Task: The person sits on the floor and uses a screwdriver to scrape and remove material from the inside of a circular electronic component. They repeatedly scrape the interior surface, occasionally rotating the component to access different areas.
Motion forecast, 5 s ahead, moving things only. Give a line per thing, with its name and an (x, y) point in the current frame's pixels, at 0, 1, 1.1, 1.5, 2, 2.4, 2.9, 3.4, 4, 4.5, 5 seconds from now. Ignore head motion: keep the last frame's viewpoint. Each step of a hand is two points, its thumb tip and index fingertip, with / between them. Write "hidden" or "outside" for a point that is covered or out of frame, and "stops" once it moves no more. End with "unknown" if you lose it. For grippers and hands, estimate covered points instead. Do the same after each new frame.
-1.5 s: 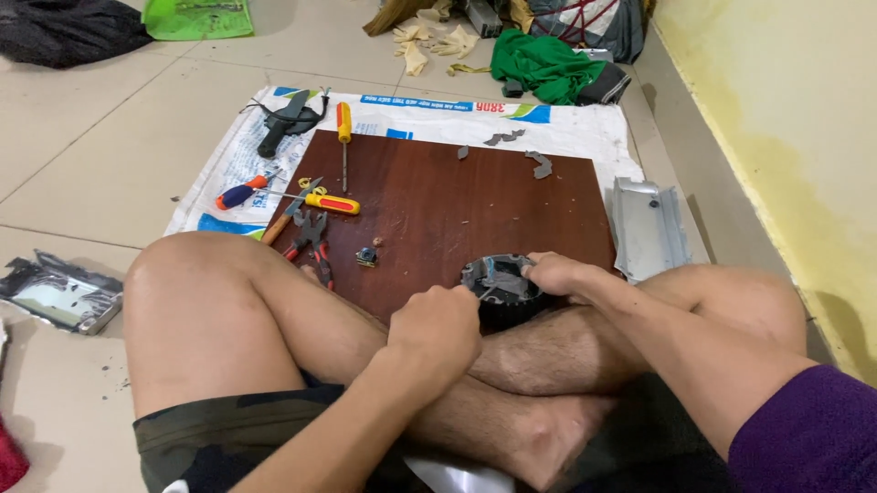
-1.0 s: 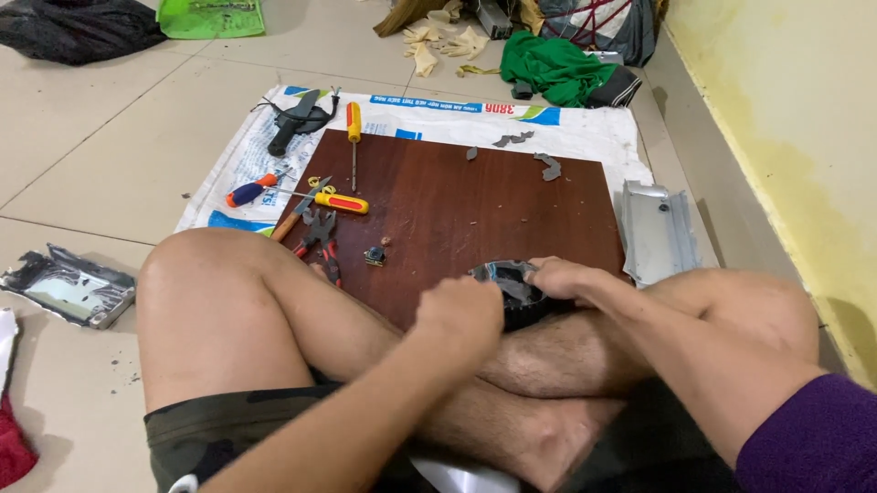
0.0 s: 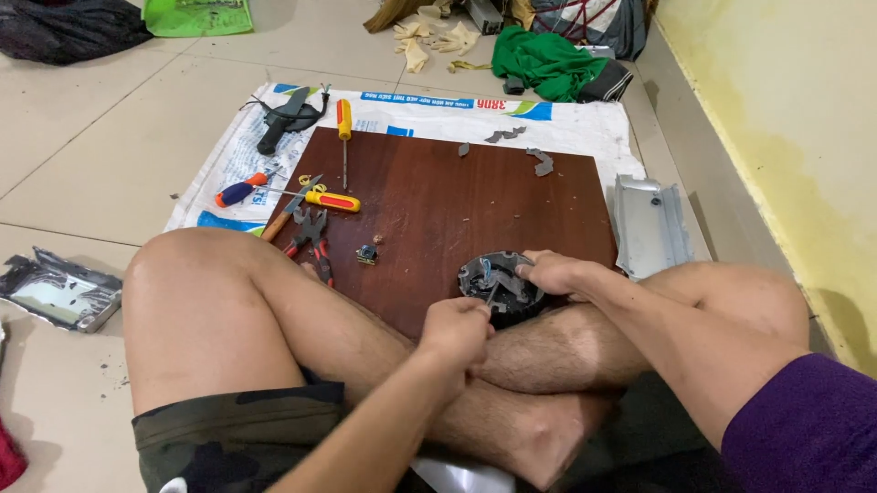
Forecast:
blue-handled flat screwdriver: (491, 297) (462, 290) (463, 287) (462, 286) (461, 286) (461, 286) (466, 286) (458, 284) (444, 285) hidden hidden
larger lobed grey fragment: (510, 281) (510, 281) (510, 281) (510, 281) (497, 271) (511, 261) (525, 251) (536, 242) (522, 193) stops
left hand: (481, 310)/(484, 310) (447, 313)/(445, 318) (447, 312)/(451, 309) (443, 308)/(451, 297) (438, 304)/(450, 298) (440, 306)/(451, 302) (443, 304)/(455, 303) (440, 308)/(444, 302) (431, 291)/(435, 294) (446, 295)/(438, 293) (455, 299)/(446, 281)
right hand: (517, 269)/(518, 277) (518, 261)/(519, 258) (518, 263)/(519, 260) (525, 259)/(524, 259) (496, 287)/(500, 269) (492, 267)/(499, 267) (505, 254)/(509, 250) (540, 229)/(540, 252) (504, 285)/(513, 242) (508, 287)/(498, 257) (517, 288)/(501, 261)

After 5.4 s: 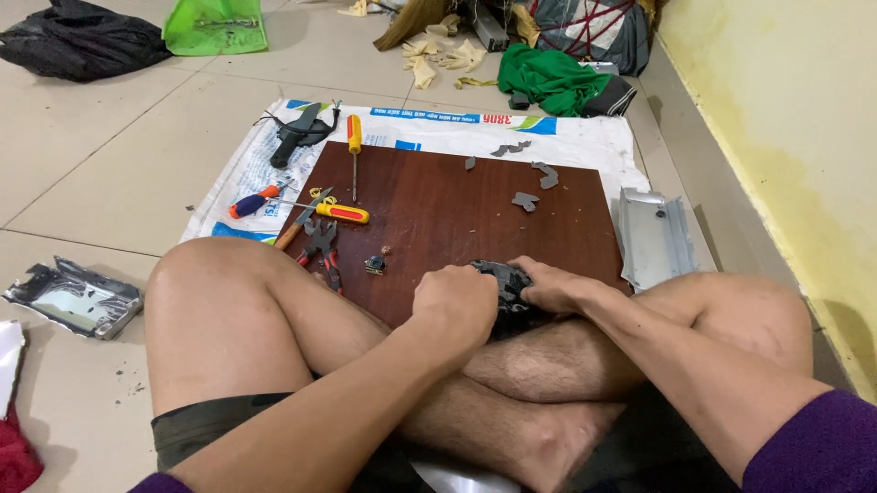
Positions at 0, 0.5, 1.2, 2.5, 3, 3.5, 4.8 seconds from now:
left hand: (464, 305)/(466, 315) (456, 297)/(464, 317) (478, 309)/(476, 309) (463, 310)/(458, 301) (471, 337)/(475, 343) (449, 316)/(455, 332) (452, 306)/(450, 309)
right hand: (525, 297)/(509, 266) (523, 292)/(514, 260) (514, 304)/(499, 278) (507, 301)/(492, 280) (515, 303)/(501, 278) (513, 301)/(508, 287) (518, 297)/(506, 275)

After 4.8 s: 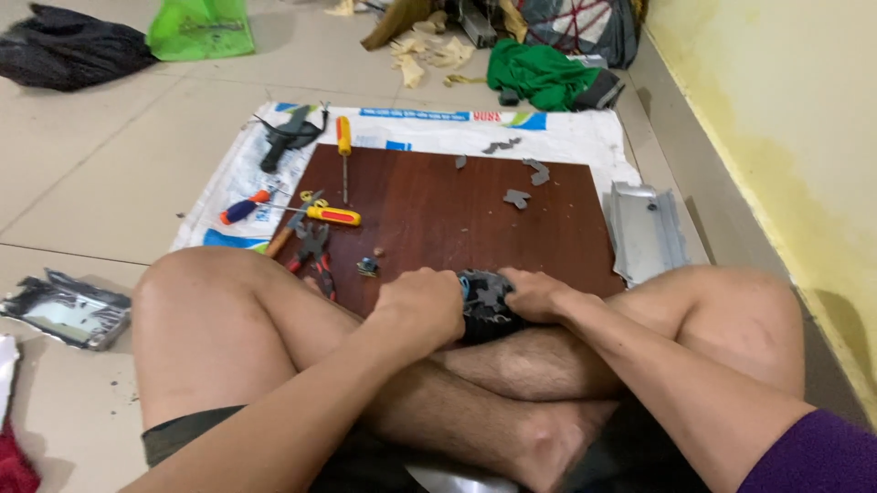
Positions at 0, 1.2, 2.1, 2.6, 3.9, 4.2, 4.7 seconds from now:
round black metal housing with cable: (485, 303) (482, 305) (480, 308) (483, 306) (492, 294) (486, 297) (492, 283)
blue-handled flat screwdriver: hidden hidden (470, 305) hidden (426, 231) stops
left hand: (443, 307)/(441, 310) (445, 327)/(447, 334) (444, 321)/(459, 322) (448, 307)/(448, 297) (464, 268)/(465, 260) (460, 267)/(456, 271) (464, 270)/(457, 272)
right hand: (510, 295)/(499, 274) (515, 301)/(503, 273) (498, 300)/(490, 289) (532, 253)/(551, 264) (492, 259)/(497, 257) (486, 254)/(486, 260) (502, 244)/(504, 256)

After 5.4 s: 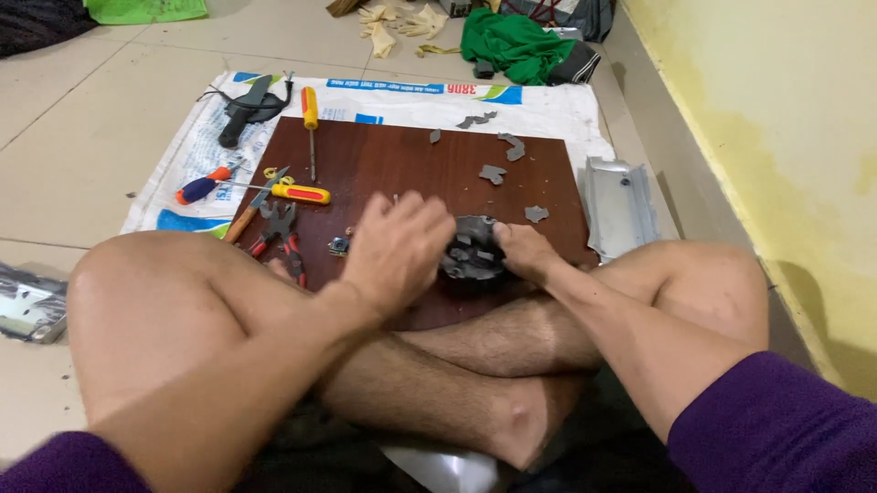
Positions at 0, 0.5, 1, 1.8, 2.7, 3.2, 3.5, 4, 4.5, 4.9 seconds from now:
round black metal housing with cable: (476, 251) (492, 225) (507, 218) stops
blue-handled flat screwdriver: (408, 215) (408, 215) (408, 215) (421, 227) (415, 277) (401, 260) (390, 266) (393, 251) (363, 221) (340, 198)
black perforated plastic disc: (463, 260) (431, 244) (475, 244) (461, 261) (456, 273) (449, 280) (450, 280) (378, 188) stops
left hand: (435, 235)/(436, 235) (390, 242)/(389, 245) (439, 236)/(431, 250) (399, 232)/(382, 249) (396, 278)/(369, 277) (388, 270)/(358, 271) (375, 271)/(352, 276) (377, 258)/(340, 262) (347, 229)/(324, 242) (336, 204)/(316, 223)
right hand: (491, 229)/(495, 236) (517, 215)/(541, 219) (483, 251)/(491, 253) (484, 254)/(482, 259) (478, 277)/(480, 293) (476, 286)/(479, 301) (476, 288)/(478, 301) (463, 279)/(469, 289) (463, 271)/(466, 284) (451, 257)/(458, 273)

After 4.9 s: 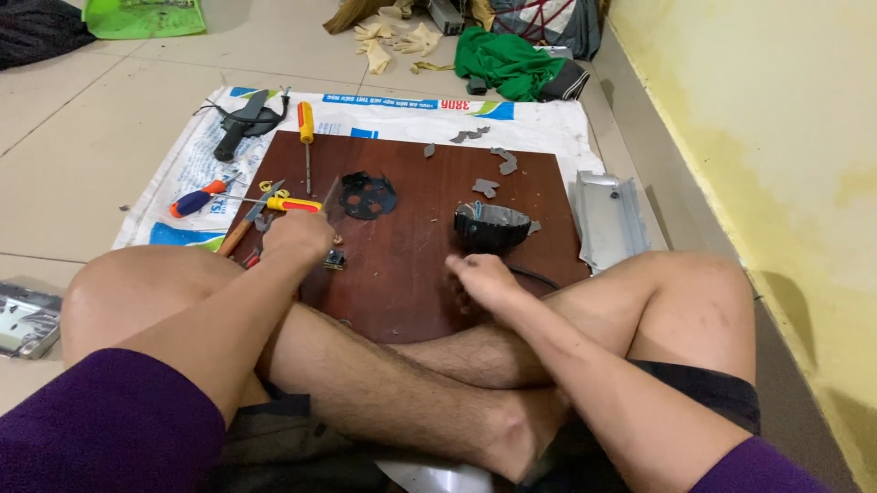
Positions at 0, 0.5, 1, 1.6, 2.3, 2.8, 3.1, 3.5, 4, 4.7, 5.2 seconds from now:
round black metal housing with cable: (492, 227) (493, 228) (468, 270) (461, 283) (467, 285) (465, 291) (466, 287) (462, 291) (457, 271) (475, 261) (451, 293)
blue-handled flat screwdriver: (330, 205) (386, 214) (405, 251) (403, 270) (400, 291) hidden hidden hidden hidden hidden hidden
left hand: (326, 212)/(306, 230) (370, 230)/(363, 231) (386, 262)/(381, 262) (389, 280)/(390, 282) (377, 290)/(374, 297) (418, 323)/(404, 315) (425, 350)/(424, 348) (392, 315)/(395, 320) (398, 307)/(403, 313) (390, 289)/(386, 293) (395, 281)/(397, 286)
right hand: (442, 263)/(449, 279) (517, 223)/(536, 229) (502, 258)/(501, 239) (483, 263)/(486, 248) (491, 263)/(491, 252) (489, 274)/(489, 255) (499, 271)/(494, 262) (489, 269)/(485, 252) (477, 274)/(499, 247) (500, 227)/(495, 216) (461, 254)/(456, 249)

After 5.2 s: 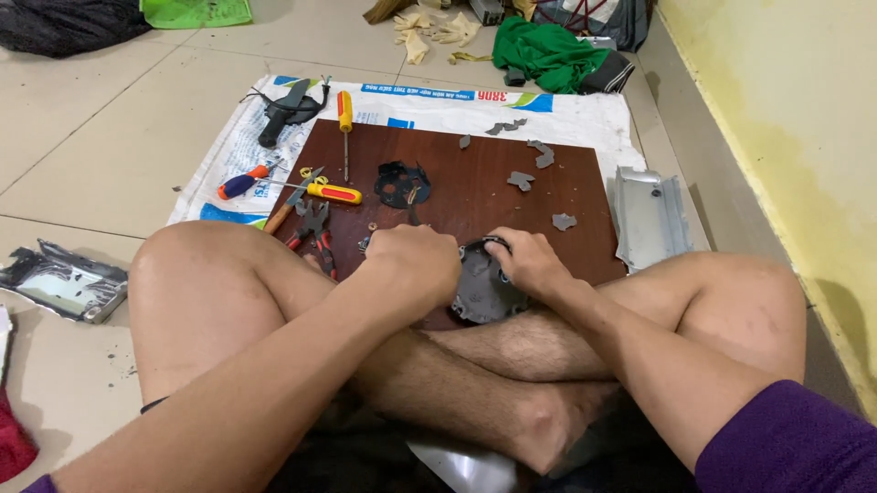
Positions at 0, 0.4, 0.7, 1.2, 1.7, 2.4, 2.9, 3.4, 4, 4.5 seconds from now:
round black metal housing with cable: (485, 282) (482, 287) (493, 291) (489, 282) (498, 271) (493, 270) (488, 280) (490, 277) (497, 277) (503, 274)
blue-handled flat screwdriver: hidden hidden hidden (442, 298) (451, 284) hidden hidden hidden (445, 288) (449, 280)
left hand: (428, 268)/(430, 274) (430, 268)/(430, 259) (453, 276)/(446, 274) (419, 295)/(407, 295) (420, 284)/(430, 288) (418, 256)/(421, 260) (433, 260)/(437, 272) (413, 275)/(413, 270) (419, 281)/(428, 291) (431, 278)/(434, 283)
right hand: (492, 244)/(486, 239) (484, 245)/(479, 242) (487, 245)/(481, 247) (490, 242)/(487, 243) (508, 236)/(510, 237) (513, 238)/(517, 236) (498, 245)/(502, 240) (504, 248)/(508, 242) (511, 245)/(513, 244) (518, 246)/(522, 248)

